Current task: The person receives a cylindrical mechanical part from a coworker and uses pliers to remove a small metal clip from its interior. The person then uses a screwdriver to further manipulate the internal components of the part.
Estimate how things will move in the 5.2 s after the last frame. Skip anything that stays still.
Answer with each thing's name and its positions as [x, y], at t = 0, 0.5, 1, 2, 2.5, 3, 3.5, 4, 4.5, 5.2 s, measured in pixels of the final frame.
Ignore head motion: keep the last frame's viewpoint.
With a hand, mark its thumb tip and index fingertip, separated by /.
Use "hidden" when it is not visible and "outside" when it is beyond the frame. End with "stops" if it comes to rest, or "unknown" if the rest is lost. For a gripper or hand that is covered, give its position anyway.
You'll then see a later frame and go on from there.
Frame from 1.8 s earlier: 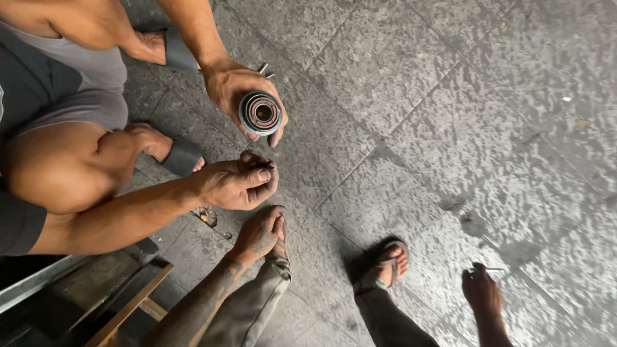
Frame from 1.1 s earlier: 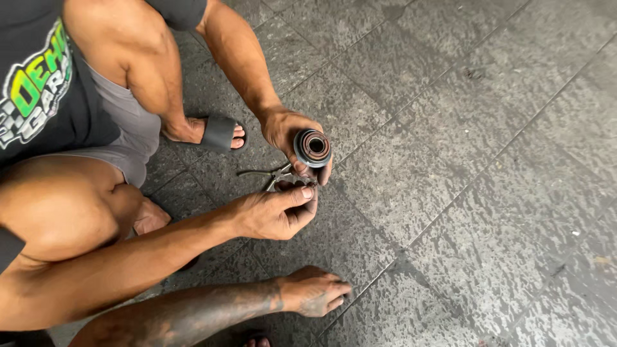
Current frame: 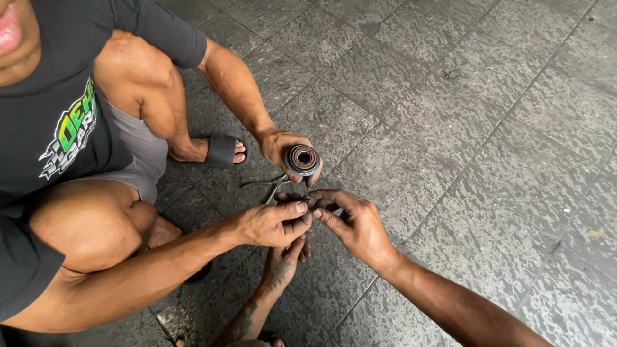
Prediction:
cylindrical metal part with copper rings: [303, 160] [303, 160] [303, 160] [303, 160] [303, 160] [342, 184] [354, 185] [360, 184] [360, 186] [349, 179]
small dark metal clip: [310, 206] [315, 198] [346, 186] [352, 216] [368, 200] [366, 195] [363, 198] [363, 194] hidden hidden
left hand: [304, 238]/[309, 239] [304, 218]/[302, 202] [288, 166]/[283, 161] [348, 236]/[348, 233] [327, 217]/[306, 192] [334, 227]/[328, 201] [338, 228]/[330, 205] [347, 226]/[338, 207] [345, 233]/[337, 214] [331, 239]/[330, 215]
right hand: [316, 215]/[315, 195] [323, 214]/[325, 200] [359, 202]/[365, 193] [358, 242]/[357, 230] [367, 225]/[370, 217] [371, 222]/[370, 212] [360, 236]/[363, 223] [362, 236]/[361, 222] [362, 246]/[357, 231] [375, 224]/[372, 215]

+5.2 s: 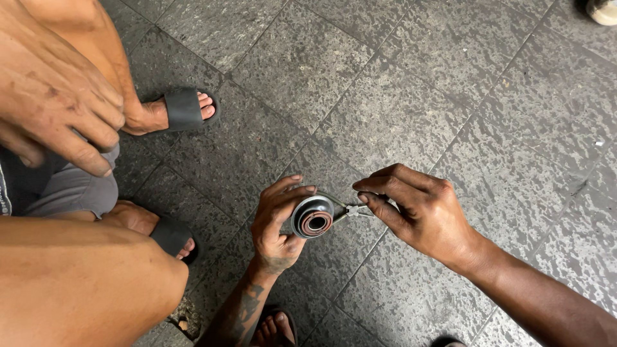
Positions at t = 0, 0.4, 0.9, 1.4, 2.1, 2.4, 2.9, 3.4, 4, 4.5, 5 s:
cylindrical metal part with copper rings: [312, 218] [317, 215] [323, 218] [306, 223] [296, 251] [283, 256] [256, 240] [280, 258] [285, 264] stops
green-handled pliers: [351, 209] [351, 209] [351, 209] [351, 209] [348, 221] [333, 205] hidden hidden hidden hidden hidden
left hand: [308, 231]/[306, 197] [320, 215]/[307, 197] [325, 220]/[314, 199] [312, 232]/[308, 216] [292, 249]/[289, 232] [290, 256]/[280, 236] [272, 232]/[231, 224] [290, 254]/[258, 249] [294, 262]/[271, 257] [292, 261]/[270, 250] [291, 263]/[270, 251]
right hand: [364, 204]/[360, 192] [352, 234]/[337, 224] [350, 244]/[331, 222] [363, 201]/[355, 187] [326, 237]/[320, 200] [328, 215]/[336, 193] [491, 188]/[484, 168] outside outside outside outside

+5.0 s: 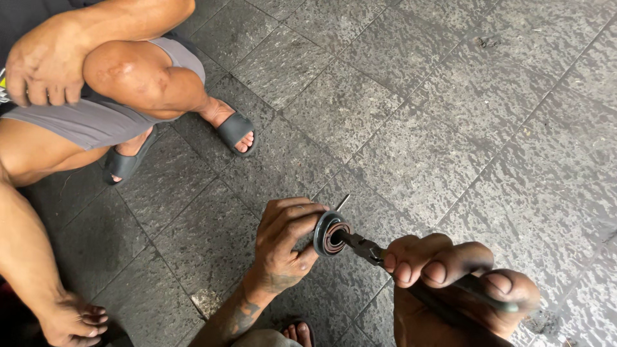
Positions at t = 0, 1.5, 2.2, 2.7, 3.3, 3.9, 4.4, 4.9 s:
cylindrical metal part with copper rings: [331, 234] [325, 237] [324, 237] [324, 237] [323, 236] [322, 235] [327, 225] [321, 216]
green-handled pliers: [384, 259] [377, 262] [383, 262] [380, 261] [383, 263] [389, 267] [403, 264] [464, 191]
left hand: [336, 236]/[324, 217] [333, 236]/[312, 225] [332, 232]/[313, 224] [332, 237]/[313, 225] [332, 236]/[312, 220] [330, 234]/[312, 219] [337, 234]/[325, 210] [324, 233]/[316, 210]
right hand: [518, 339]/[485, 288] [492, 295]/[477, 294] [484, 309]/[486, 290] [479, 319]/[469, 296] [493, 320]/[477, 309] [509, 332]/[489, 329] [544, 330]/[515, 328] [524, 158]/[526, 141]

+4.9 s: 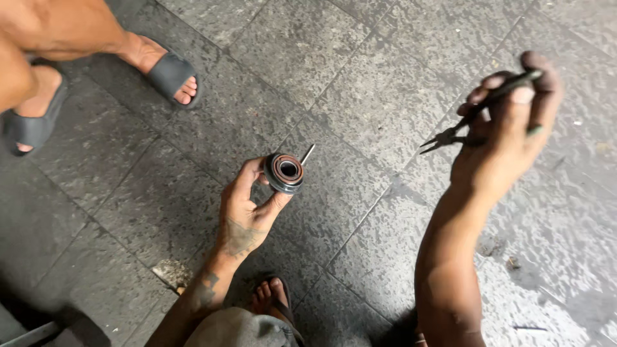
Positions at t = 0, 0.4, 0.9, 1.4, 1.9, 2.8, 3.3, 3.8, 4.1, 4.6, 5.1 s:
cylindrical metal part with copper rings: [284, 173] [317, 201] [314, 184] [301, 175] [278, 151] [279, 151] [332, 224] [332, 229] [323, 226] [331, 232] [332, 235]
green-handled pliers: [458, 132] [411, 166] [384, 187] stops
small dark metal clip: [326, 154] [326, 154] [326, 154] [326, 154] [326, 154] [303, 109] [327, 200] [313, 208] [308, 203] [321, 203] [321, 205]
left hand: [290, 192]/[277, 166] [326, 206]/[319, 186] [319, 185]/[316, 187] [305, 179]/[302, 164] [286, 148]/[274, 135] [284, 149]/[273, 135] [346, 228]/[348, 223] [351, 236]/[353, 227] [342, 232]/[344, 225] [346, 235]/[345, 229] [348, 236]/[345, 227]
right hand: [522, 86]/[525, 64] [386, 166]/[410, 144] [361, 182]/[391, 147] [380, 166]/[379, 158] [386, 101]/[373, 93] [370, 137]/[369, 132] [377, 225]/[376, 221] [366, 217]/[364, 211] [369, 208]/[368, 205] [355, 234]/[356, 222] [357, 230]/[359, 222]

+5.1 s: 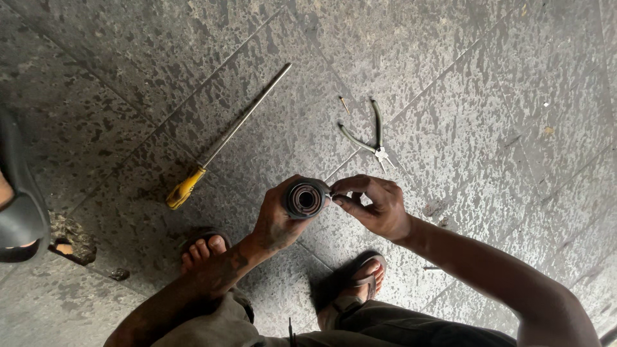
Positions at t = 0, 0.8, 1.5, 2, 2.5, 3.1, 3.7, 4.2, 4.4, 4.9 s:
cylindrical metal part with copper rings: [305, 199] [304, 196] [283, 180] [277, 178] [279, 201] [285, 202] [285, 196] [287, 197] [287, 197] [286, 203]
small dark metal clip: [329, 196] [327, 192] [312, 178] [309, 179] [318, 206] [322, 203] [325, 200] [326, 199] [326, 198] [327, 203]
left hand: [327, 204]/[321, 190] [324, 205]/[319, 193] [306, 185]/[302, 177] [301, 187]/[303, 179] [312, 214]/[312, 199] [317, 211]/[316, 194] stops
right hand: [338, 199]/[343, 190] [337, 199]/[339, 191] [333, 144]/[346, 119] [333, 168]/[346, 156] [338, 221]/[343, 213] [332, 216]/[336, 205] [338, 208]/[344, 197] [336, 210]/[339, 203] [335, 208]/[338, 201] [336, 208]/[343, 200]

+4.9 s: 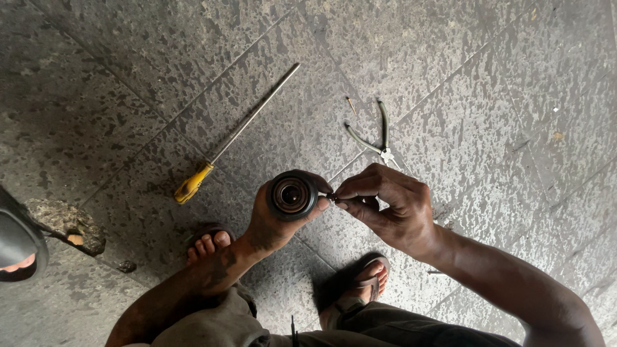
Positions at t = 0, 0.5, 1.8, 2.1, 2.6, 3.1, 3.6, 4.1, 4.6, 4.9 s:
cylindrical metal part with copper rings: [291, 196] [294, 208] [295, 207] [300, 221] [299, 211] [297, 201] [309, 195] [311, 198] [314, 210] [316, 232]
small dark metal clip: [332, 197] [333, 200] [336, 206] [340, 222] [340, 220] [338, 202] [344, 208] [343, 196] [345, 207] [352, 225]
left hand: [325, 205]/[323, 189] [328, 209]/[323, 193] [330, 216]/[330, 201] [334, 231]/[336, 218] [335, 227]/[338, 212] [331, 211]/[330, 196] [336, 210]/[342, 201] [346, 216]/[337, 187] [346, 219]/[339, 199] [349, 238]/[342, 218]
right hand: [341, 201]/[348, 193] [344, 202]/[348, 192] [346, 214]/[347, 197] [352, 231]/[351, 217] [355, 235]/[352, 213] [350, 226]/[353, 199] [345, 221]/[347, 202] [345, 205]/[383, 175] [344, 215]/[372, 198] [355, 225]/[364, 221]

